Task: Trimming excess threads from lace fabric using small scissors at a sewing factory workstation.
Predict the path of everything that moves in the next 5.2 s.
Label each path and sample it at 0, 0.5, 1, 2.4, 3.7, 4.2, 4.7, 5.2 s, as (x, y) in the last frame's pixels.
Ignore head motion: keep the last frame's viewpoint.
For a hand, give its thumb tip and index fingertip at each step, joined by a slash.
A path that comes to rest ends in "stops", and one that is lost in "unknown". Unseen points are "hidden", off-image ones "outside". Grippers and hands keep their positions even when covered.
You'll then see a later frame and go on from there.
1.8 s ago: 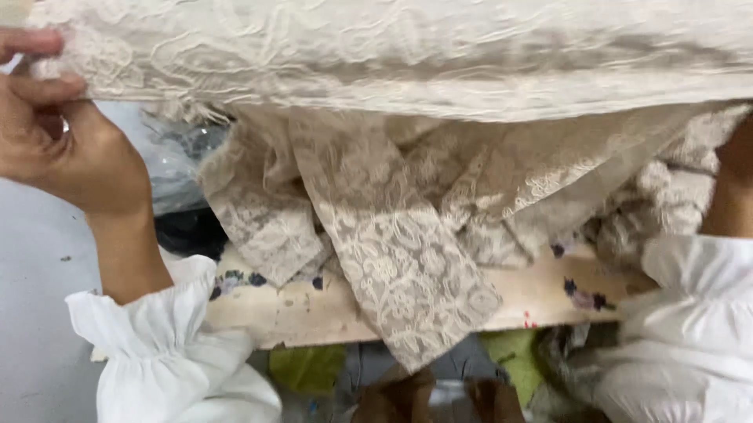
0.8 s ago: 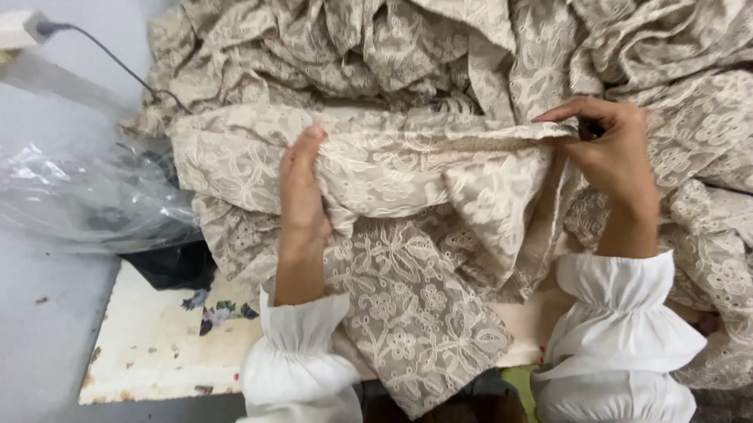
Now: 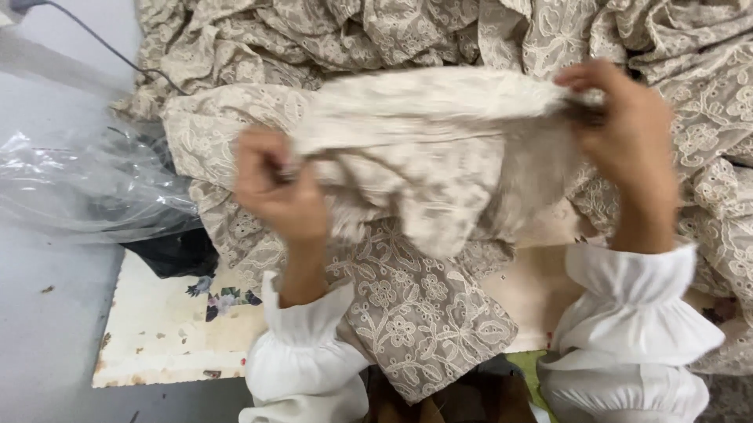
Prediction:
small dark thread scissors: (585, 112) (519, 168) (651, 96) (511, 214) (691, 144) (641, 152) (613, 167) (552, 147)
beige lace garment: (388, 206) (379, 215) (375, 209) (355, 220) (447, 243) (427, 248) (410, 236) (403, 245)
left hand: (291, 149)/(293, 165) (309, 137)/(286, 148) (252, 111)/(256, 134) (464, 185)/(467, 169) (531, 174)/(515, 181) (515, 166)/(502, 146) (495, 174)/(497, 156) (497, 171)/(477, 151)
right hand: (562, 116)/(560, 88) (468, 156)/(498, 99) (574, 117)/(581, 90) (453, 239)/(456, 210) (627, 107)/(628, 101) (568, 134)/(567, 128) (555, 150)/(557, 166) (544, 161)/(562, 124)

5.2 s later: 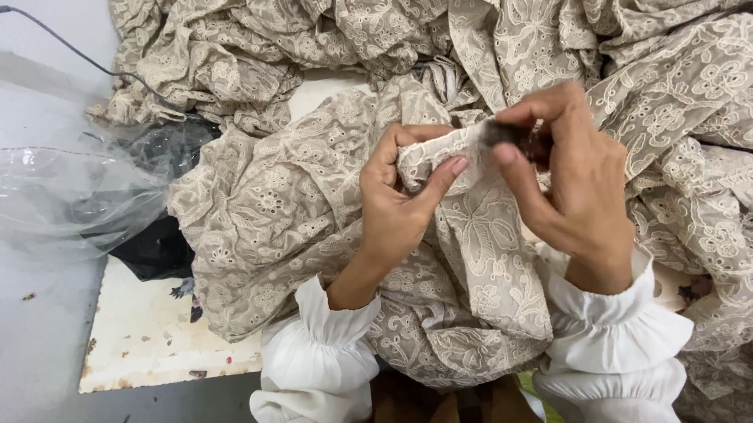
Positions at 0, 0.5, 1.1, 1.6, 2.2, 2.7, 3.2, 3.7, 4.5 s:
small dark thread scissors: (508, 135) (483, 145) (489, 183) (525, 161) (523, 140) (498, 142) (517, 135) (524, 121) (623, 153)
beige lace garment: (371, 241) (365, 243) (360, 244) (359, 245) (366, 241) (369, 242) (370, 243) (371, 242) (390, 237)
left hand: (459, 162)/(438, 143) (454, 161)/(433, 145) (458, 169)/(442, 157) (446, 165)/(443, 167) (450, 174)/(480, 151) (431, 166)/(461, 121) (433, 168)/(464, 117) (439, 170)/(460, 101) (498, 152)/(505, 99)
right hand: (500, 150)/(518, 112) (480, 147)/(489, 133) (450, 167)/(465, 134) (477, 156)/(476, 159) (485, 126)/(484, 130) (482, 154)/(484, 134) (485, 140)/(489, 132) (497, 132)/(494, 122) (580, 115)/(566, 128)

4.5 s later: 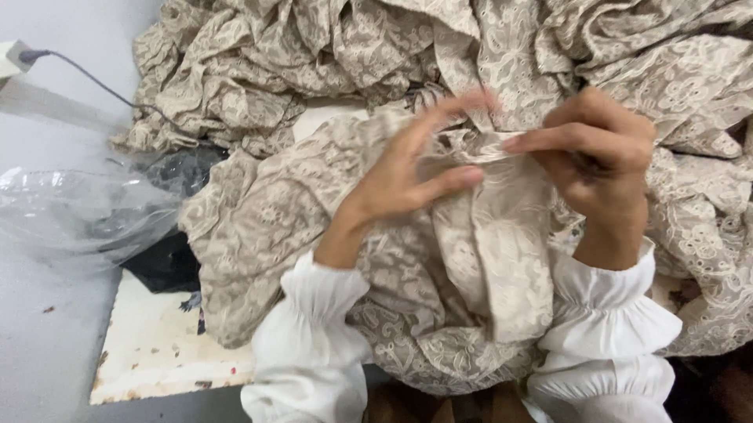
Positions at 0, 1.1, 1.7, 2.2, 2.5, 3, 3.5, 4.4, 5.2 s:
small dark thread scissors: (585, 162) (605, 143) (579, 121) (632, 100) (712, 116) (483, 165) (726, 97) (488, 156) (602, 101)
beige lace garment: (382, 247) (383, 247) (381, 252) (371, 244) (396, 226) (370, 249) (414, 224) (365, 252) (394, 239)
left hand: (471, 164)/(475, 119) (414, 209)/(382, 186) (421, 163)/(432, 157) (358, 154)/(363, 144) (316, 178)/(294, 183) (386, 209)/(380, 197) (313, 159)/(308, 155) (399, 196)/(391, 189) (342, 213)/(314, 193)
right hand: (546, 131)/(532, 142) (568, 88)/(554, 102) (538, 108)/(539, 93) (573, 85)/(568, 94) (733, 67)/(711, 84) (455, 164)/(429, 118) (706, 54)/(684, 67) (447, 141)/(446, 142) (561, 59)/(562, 59)

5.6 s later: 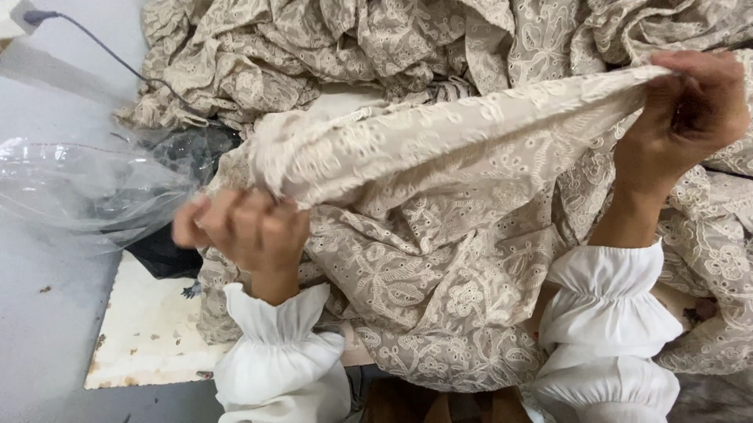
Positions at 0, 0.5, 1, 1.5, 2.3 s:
small dark thread scissors: (688, 114) (462, 209) (651, 122) (545, 155) (647, 81)
beige lace garment: (406, 235) (378, 254) (393, 245) (381, 252) (409, 238)
left hand: (285, 183)/(273, 196) (383, 189)/(383, 197) (350, 187)/(340, 182) (406, 208)/(403, 191) (332, 168)/(350, 170)
right hand: (673, 62)/(662, 62) (416, 194)/(416, 161) (599, 92)/(602, 83) (497, 154)/(485, 110) (633, 61)/(634, 38)

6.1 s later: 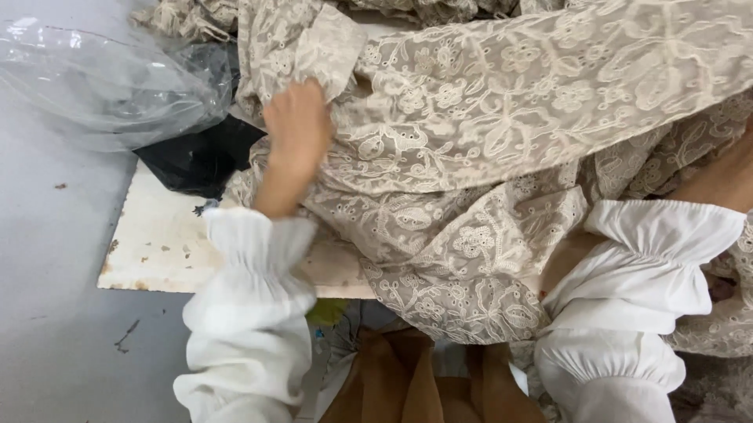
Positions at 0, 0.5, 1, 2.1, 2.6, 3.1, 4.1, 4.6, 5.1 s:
small dark thread scissors: hidden hidden hidden (573, 148) (716, 61) hidden hidden (559, 298) (540, 281)
beige lace garment: (453, 176) (448, 169) (424, 164) (424, 189) (442, 176) (377, 215) (379, 226) (389, 236) (559, 332)
left hand: (328, 102)/(309, 84) (157, 55)/(190, 28) (278, 30)/(312, 55) (445, 157)/(431, 139) (272, 132)/(269, 131) (279, 222)/(273, 218) (239, 242)/(252, 210) (330, 276)/(235, 210) outside

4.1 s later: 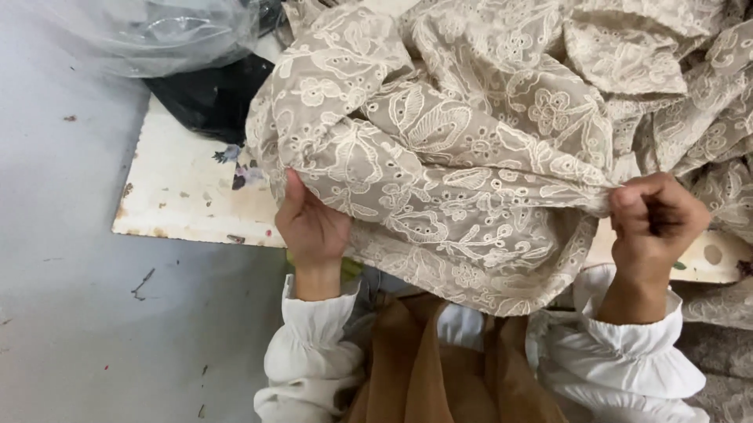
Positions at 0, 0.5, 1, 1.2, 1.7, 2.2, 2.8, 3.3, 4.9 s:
small dark thread scissors: hidden (646, 244) (615, 229) (607, 206) (516, 22) outside hidden hidden hidden
beige lace garment: (441, 165) (469, 170) (591, 288) (588, 330) hidden hidden hidden hidden hidden
left hand: (289, 174)/(301, 140) (402, 210)/(307, 127) outside/(553, 400) (579, 325)/(615, 307) outside (581, 100)/(594, 101) outside outside outside
right hand: (619, 184)/(622, 197) (607, 237)/(599, 247) (596, 223)/(575, 187) (600, 203)/(571, 171) (479, 25)/(474, 6) outside unknown

